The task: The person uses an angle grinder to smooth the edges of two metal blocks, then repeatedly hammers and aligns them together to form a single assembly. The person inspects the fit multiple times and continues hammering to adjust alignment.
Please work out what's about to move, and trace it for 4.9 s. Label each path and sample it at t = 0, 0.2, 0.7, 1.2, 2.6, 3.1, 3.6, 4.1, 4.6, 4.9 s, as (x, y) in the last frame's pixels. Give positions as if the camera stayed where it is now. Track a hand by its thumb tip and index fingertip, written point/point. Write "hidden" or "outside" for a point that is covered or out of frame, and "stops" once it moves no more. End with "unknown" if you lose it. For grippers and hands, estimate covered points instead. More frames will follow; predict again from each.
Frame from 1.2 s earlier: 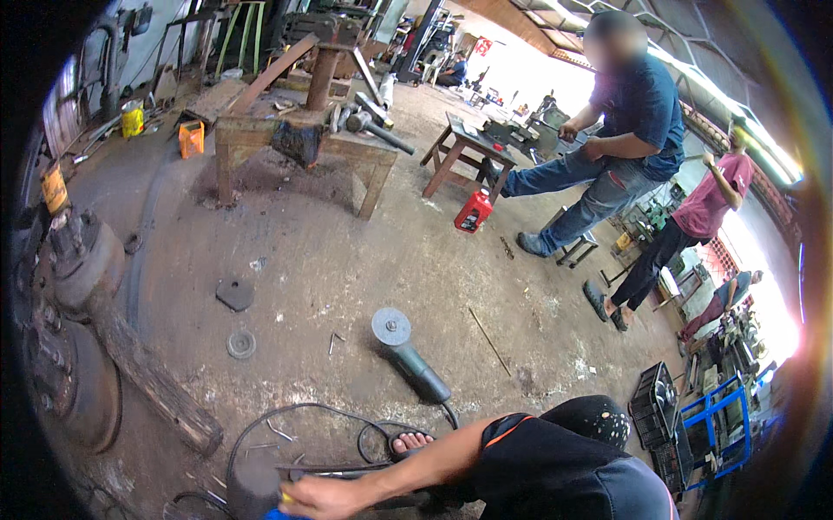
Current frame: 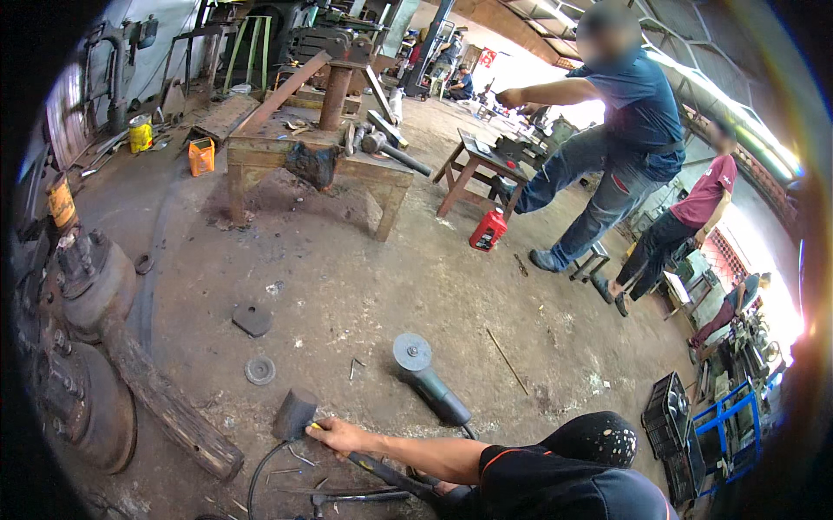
rubber mallet with yellow and black handle: (338, 443) (337, 436) (341, 425) stops
right hand: (308, 431)/(318, 442) (301, 423)/(315, 435) (318, 431)/(324, 421) outside/(298, 494) outside outside outside outside outside outside

